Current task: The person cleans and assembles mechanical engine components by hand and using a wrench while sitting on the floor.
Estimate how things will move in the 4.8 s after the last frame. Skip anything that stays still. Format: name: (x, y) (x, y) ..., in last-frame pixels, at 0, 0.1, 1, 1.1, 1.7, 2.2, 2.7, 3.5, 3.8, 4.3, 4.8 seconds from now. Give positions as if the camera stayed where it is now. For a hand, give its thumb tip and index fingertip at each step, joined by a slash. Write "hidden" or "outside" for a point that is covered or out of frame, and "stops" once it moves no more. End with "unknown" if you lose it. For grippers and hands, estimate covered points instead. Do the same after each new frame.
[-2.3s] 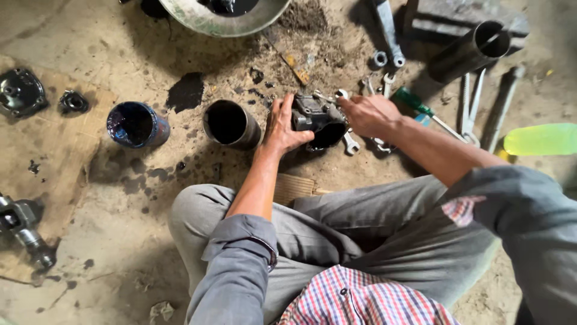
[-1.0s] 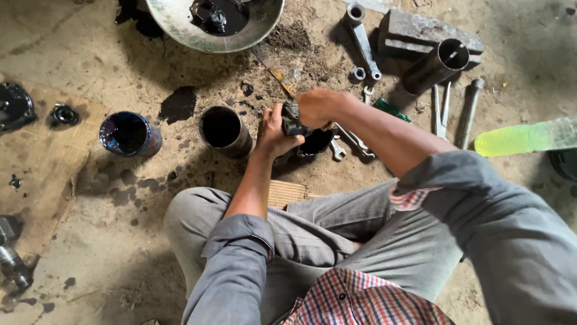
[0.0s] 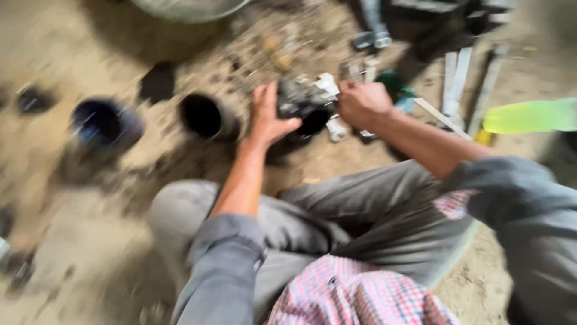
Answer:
slim silver wrench: (328, 97) (323, 90) (323, 65) (325, 71) (335, 112) (345, 154) (317, 93) (297, 88) (306, 88) (297, 104) (298, 95)
dark metal gear housing: (303, 108) (302, 110) (296, 110) (296, 112) (302, 111) (307, 121) (296, 113) (292, 114) (295, 113) (289, 122) (291, 120)
left hand: (296, 124)/(274, 82) (294, 127)/(272, 84) (288, 127)/(265, 84) (289, 126)/(269, 88) (292, 120)/(265, 73) (303, 117)/(280, 74) (291, 111)/(269, 72) (296, 112)/(266, 79) (291, 116)/(265, 74) (283, 127)/(257, 83) (281, 128)/(255, 84)
right hand: (342, 103)/(346, 95) (344, 99)/(347, 89) (339, 80)/(334, 71) (334, 83)/(339, 85) (523, 149)/(495, 108) (352, 172)/(343, 153) (325, 101)/(315, 86) (317, 98)/(306, 96) (317, 100)/(314, 93) (311, 119)/(306, 100) (313, 95)/(302, 82)

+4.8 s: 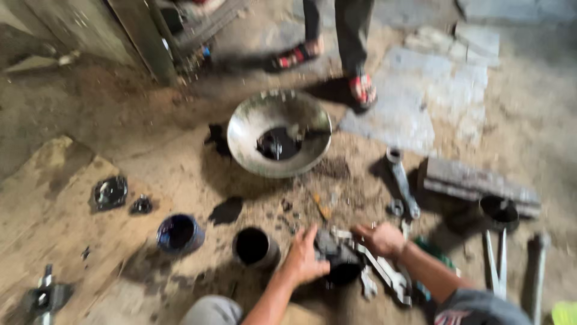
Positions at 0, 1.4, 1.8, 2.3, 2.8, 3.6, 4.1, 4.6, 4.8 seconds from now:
slim silver wrench: (348, 235) (343, 237) (352, 229) (349, 237) (347, 238) (344, 240) (350, 226) (348, 240) (336, 239)
right hand: (361, 238)/(353, 225) (359, 251)/(357, 242) (357, 227)/(354, 219) (361, 249)/(352, 233) (329, 243)/(333, 246) (359, 256)/(350, 239) (362, 215)/(359, 213) (362, 242)/(364, 244) (352, 250)/(357, 252)

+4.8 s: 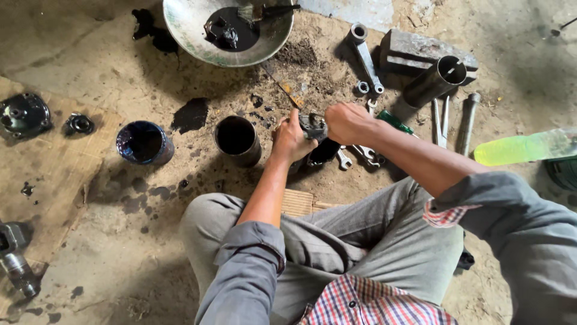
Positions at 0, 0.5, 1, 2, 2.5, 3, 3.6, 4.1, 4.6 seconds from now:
slim silver wrench: (320, 119) (322, 115) (323, 112) (314, 119) (321, 121) (327, 123) (324, 102) hidden hidden
dark metal gear housing: (316, 140) (315, 153) (313, 128) (313, 138) (310, 149) (314, 139) (313, 140) (312, 141) (311, 147)
left hand: (320, 140)/(298, 113) (316, 142)/(296, 113) (310, 133)/(293, 99) (310, 142)/(292, 110) (308, 136)/(295, 113) (305, 146)/(285, 108) (306, 149)/(285, 114) (309, 145)/(289, 112) (309, 147)/(290, 118)
right hand: (338, 126)/(342, 128) (320, 143)/(323, 137) (336, 124)/(339, 112) (327, 131)/(333, 128) (296, 128)/(300, 129) (345, 145)/(350, 128) (337, 106)/(335, 105) (333, 133)/(337, 130) (314, 137)/(318, 133)

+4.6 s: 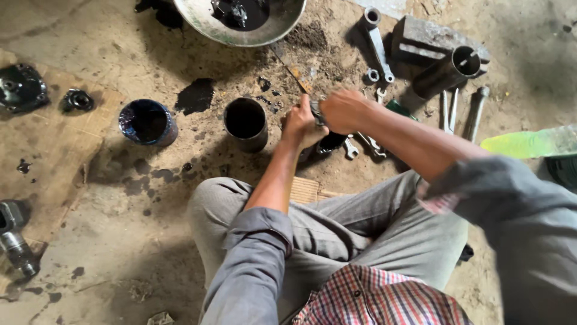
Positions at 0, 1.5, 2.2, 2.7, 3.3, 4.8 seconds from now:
slim silver wrench: hidden (334, 104) (336, 110) (337, 114) (346, 98) (337, 95)
dark metal gear housing: (325, 132) (327, 124) (321, 130) (325, 128) (327, 125) (328, 115)
left hand: (323, 131)/(306, 101) (322, 129)/(304, 93) (318, 132)/(305, 100) (318, 134)/(302, 95) (322, 130)/(303, 93) (319, 126)/(302, 87)
right hand: (332, 120)/(336, 117) (354, 115)/(341, 104) (325, 114)/(326, 116) (357, 115)/(356, 114) (360, 108)/(354, 101) (352, 92)/(348, 86)

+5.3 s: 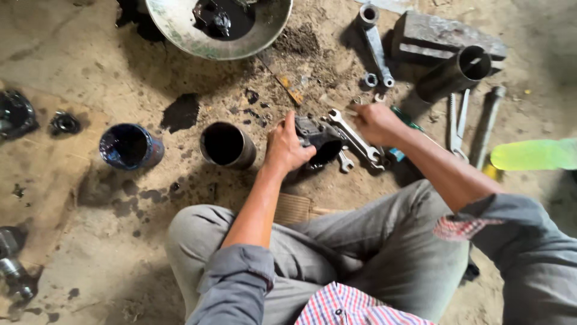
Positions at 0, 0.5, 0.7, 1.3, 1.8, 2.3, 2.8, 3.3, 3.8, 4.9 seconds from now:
slim silver wrench: (347, 112) (342, 116) (340, 117) (335, 121) (334, 94) (330, 127) (332, 128) (334, 128) (333, 101) hidden
dark metal gear housing: (317, 142) (314, 155) (312, 157) (316, 144) (318, 143) (319, 144) (315, 154) (318, 145) (323, 138) (316, 151)
left hand: (312, 148)/(290, 109) (315, 149)/(306, 119) (316, 150)/(308, 118) (308, 156)/(286, 115) (314, 152)/(290, 112) (319, 149)/(294, 109) (316, 145)/(312, 129) (314, 153)/(293, 113) (317, 149)/(295, 108) (316, 144)/(304, 116)
right hand: (352, 117)/(347, 108) (309, 145)/(316, 142) (300, 143)/(304, 137) (351, 126)/(361, 119) (346, 103)/(353, 102) (344, 149)/(344, 143) (287, 130)/(290, 126) (359, 146)/(351, 132) (353, 94)/(355, 87) (285, 129)/(286, 122)

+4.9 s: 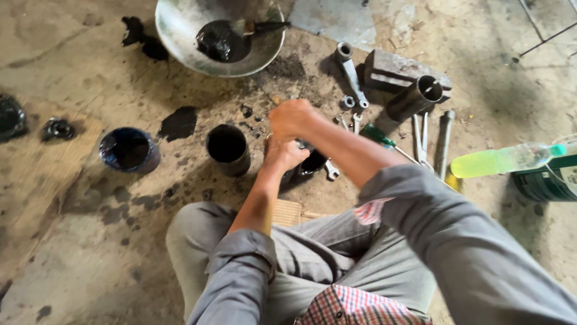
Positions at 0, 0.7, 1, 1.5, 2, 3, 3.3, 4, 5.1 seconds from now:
slim silver wrench: hidden (327, 133) (315, 116) hidden hidden (323, 131) (308, 125) (317, 117) (290, 121)
dark metal gear housing: (307, 156) (314, 146) (311, 139) (308, 140) (309, 151) (307, 146) stops
left hand: (308, 150)/(296, 125) (306, 151)/(287, 114) (303, 145)/(284, 110) (304, 146)/(283, 112) (309, 152)/(287, 122) (301, 150)/(282, 116) (302, 155)/(281, 119) (304, 153)/(281, 115) (300, 158)/(276, 124)
right hand: (283, 132)/(283, 126) (350, 142)/(348, 133) (328, 114)/(330, 104) (337, 117)/(340, 121) (318, 137)/(322, 137) (346, 136)/(336, 131) (325, 113)/(324, 109) (311, 115)/(325, 105) (271, 96)/(279, 95)

